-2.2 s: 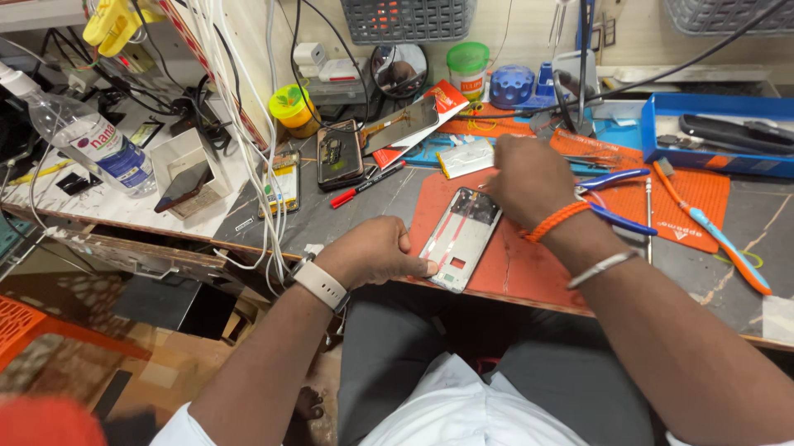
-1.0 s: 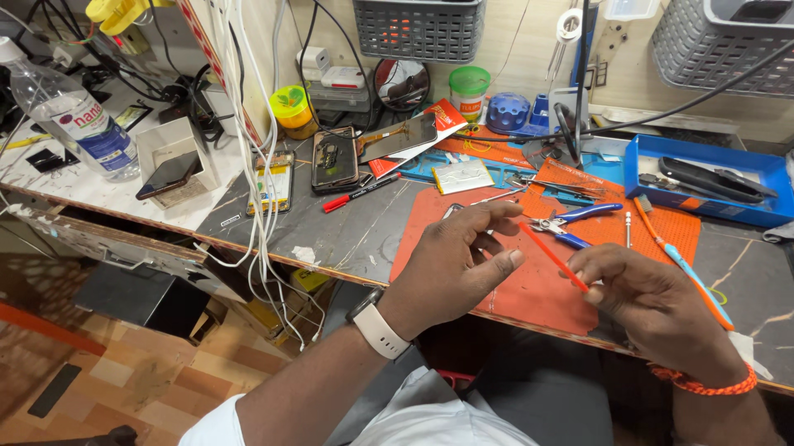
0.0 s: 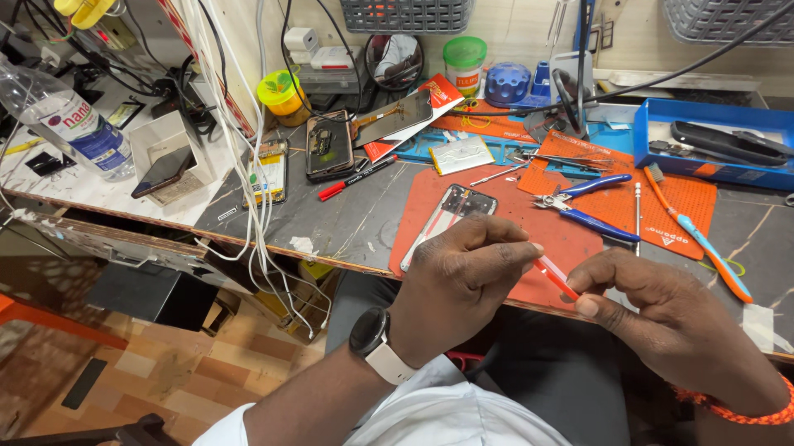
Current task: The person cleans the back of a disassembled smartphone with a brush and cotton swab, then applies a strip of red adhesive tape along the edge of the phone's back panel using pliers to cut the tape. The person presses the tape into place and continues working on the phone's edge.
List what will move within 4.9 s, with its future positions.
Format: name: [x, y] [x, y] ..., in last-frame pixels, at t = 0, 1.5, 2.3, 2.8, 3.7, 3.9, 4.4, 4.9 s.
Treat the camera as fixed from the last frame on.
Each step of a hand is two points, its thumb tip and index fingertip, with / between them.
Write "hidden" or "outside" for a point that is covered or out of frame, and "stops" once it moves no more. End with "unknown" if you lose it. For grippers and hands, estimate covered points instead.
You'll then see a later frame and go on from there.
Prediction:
red adhesive tape roll: [555, 276] [553, 307] [557, 274] [561, 272] [549, 254] [541, 258] [558, 262] [551, 278]
left hand: [527, 265]/[538, 248] [521, 289]/[514, 279] [512, 278]/[507, 275] [533, 281]/[507, 282] [523, 260]/[484, 249] [534, 246]/[502, 233] [551, 245]/[539, 227] [556, 268]/[560, 232]
right hand: [578, 305]/[574, 291] [589, 309]/[585, 290] [577, 318]/[574, 300] [557, 303]/[563, 289] [546, 279]/[559, 269] [533, 271]/[541, 265] [541, 280]/[542, 274] [569, 307]/[586, 227]

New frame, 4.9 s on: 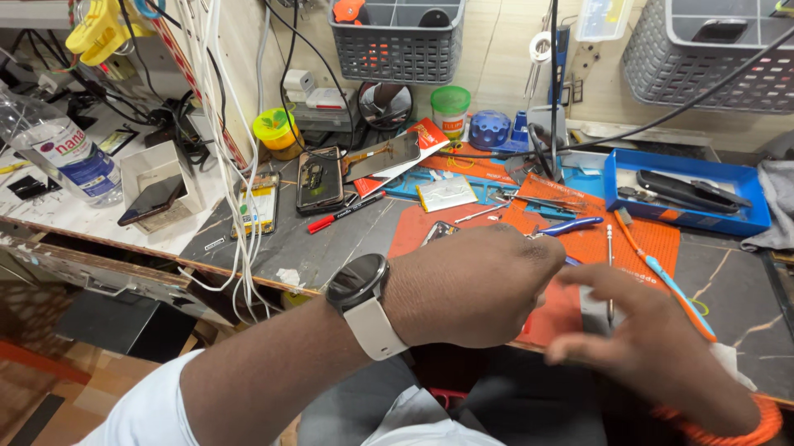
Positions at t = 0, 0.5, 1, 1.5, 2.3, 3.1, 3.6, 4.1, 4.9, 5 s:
red adhesive tape roll: [527, 317] [525, 309] [523, 301] [525, 302] [526, 301] [530, 302] [534, 296] [530, 279] [524, 254] [527, 257]
blue-handled cutting pliers: [566, 238] [568, 243] [634, 295] [604, 303] [601, 297] [608, 298] [615, 297] [610, 291] [645, 272] [660, 269]
left hand: [531, 308]/[534, 275] [521, 315]/[514, 299] [530, 295]/[508, 273] [534, 289]/[502, 268] [533, 288]/[498, 270] [544, 293]/[513, 277] [541, 285]/[518, 269] [558, 231]/[534, 216] [553, 252]/[535, 205] [551, 255]/[537, 199]
right hand: [544, 344]/[559, 269] [581, 284]/[569, 226] [632, 314]/[627, 282] [629, 329]/[614, 269] [625, 320]/[616, 257] [627, 323]/[617, 257] [625, 299]/[633, 283] [610, 287]/[626, 273] [624, 272]/[642, 266] [639, 268]/[658, 265]

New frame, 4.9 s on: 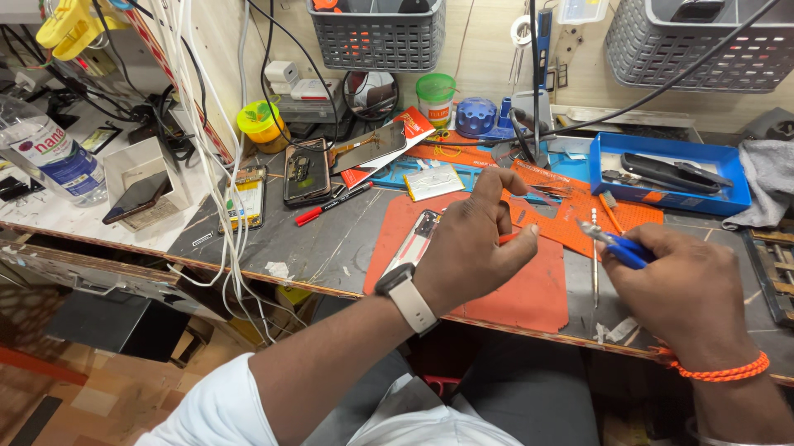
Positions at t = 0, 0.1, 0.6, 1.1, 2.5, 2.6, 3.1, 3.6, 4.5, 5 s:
disassembled smartphone frame: [419, 253] [419, 253] [419, 253] [419, 253] [373, 264] [378, 267] [411, 259] [411, 259] [430, 263] [429, 265]
red adhesive tape roll: [509, 238] [511, 241] [518, 282] [499, 281] stops
blue-handled cutting pliers: [622, 249] [636, 246] [645, 254] [583, 270] [590, 234] stops
short strip of red tape: hidden hidden hidden [518, 225] [462, 249] [453, 256] [427, 247] [431, 231] [432, 249] [440, 253]
left hand: [534, 233]/[516, 188] [532, 236]/[517, 181] [563, 258]/[549, 242] [512, 207]/[489, 183] [355, 281]/[341, 262] [365, 275]/[356, 256] [410, 265]/[414, 256] [417, 243]/[416, 252] [428, 278]/[429, 244] [428, 268]/[428, 260]
right hand: [605, 252]/[623, 246] [620, 247]/[638, 244] [630, 255]/[652, 252] [581, 286]/[602, 269] [482, 246]/[481, 251] [467, 251]/[475, 254] [429, 237]/[448, 242] [445, 219]/[462, 218] [442, 244]/[454, 235] [449, 245]/[455, 245]

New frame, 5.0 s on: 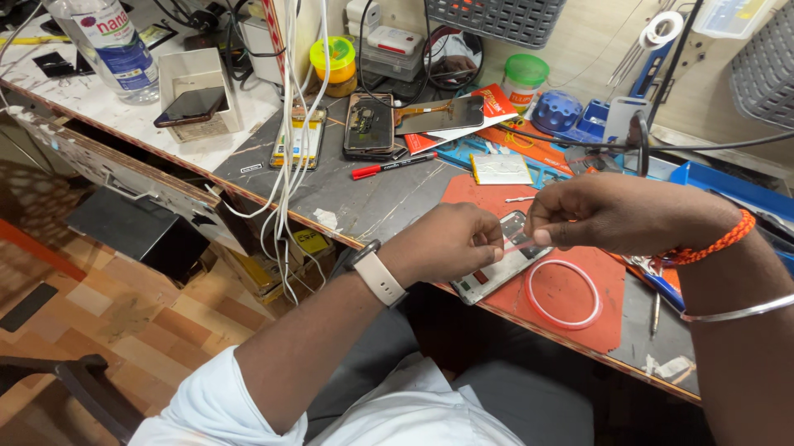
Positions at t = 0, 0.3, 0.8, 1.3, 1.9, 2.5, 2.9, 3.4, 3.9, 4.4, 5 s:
disassembled smartphone frame: [499, 258] [499, 258] [499, 258] [495, 259] [493, 257] [495, 258] [490, 257] [492, 258] [496, 258] [483, 206] [477, 205]
short strip of red tape: [516, 247] [521, 242] [526, 249] [522, 251] [507, 260] [506, 260] [504, 259] [506, 261] [503, 260] [489, 206] [484, 203]
left hand: [499, 260]/[496, 250] [508, 250]/[491, 256] [509, 252]/[494, 256] [504, 254]/[487, 259] [464, 271]/[443, 242] [465, 275]/[436, 252] [461, 272]/[434, 252] [477, 278]/[439, 236] [487, 253]/[474, 242] [471, 211]/[468, 201] [470, 207]/[469, 195]
right hand: [534, 241]/[535, 243] [531, 232]/[553, 237] [536, 241]/[554, 243] [528, 243]/[571, 246] [529, 246]/[559, 245] [515, 250]/[550, 230] [542, 229]/[550, 232] [523, 250]/[551, 244] [514, 268]/[526, 225] [502, 223]/[501, 208] [491, 219]/[493, 205]

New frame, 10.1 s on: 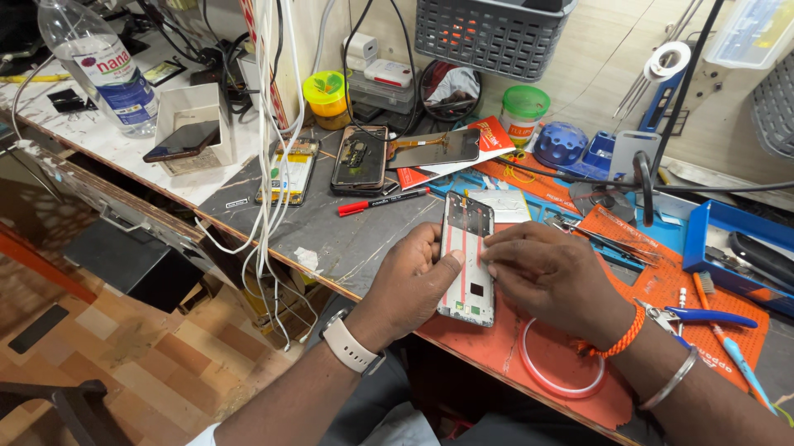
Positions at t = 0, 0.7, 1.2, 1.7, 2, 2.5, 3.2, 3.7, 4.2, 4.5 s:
disassembled smartphone frame: [466, 259] [468, 259] [469, 260] [471, 262] [469, 262] [469, 263] [464, 253] [456, 245] stops
left hand: [459, 253]/[462, 241] [470, 254]/[466, 246] [464, 254]/[463, 248] [466, 255]/[464, 250] [465, 254]/[463, 249] [470, 249]/[464, 254] [450, 247]/[457, 244] [445, 238]/[448, 233] [446, 235]/[449, 236] [445, 236]/[453, 240]
right hand: [493, 273]/[485, 257] [484, 278]/[485, 271] [486, 281]/[486, 268] [489, 275]/[488, 260] [485, 285]/[485, 268] [486, 287]/[486, 283] [557, 239]/[565, 244] [478, 284]/[473, 269] [464, 295]/[467, 280] [463, 288]/[467, 276]

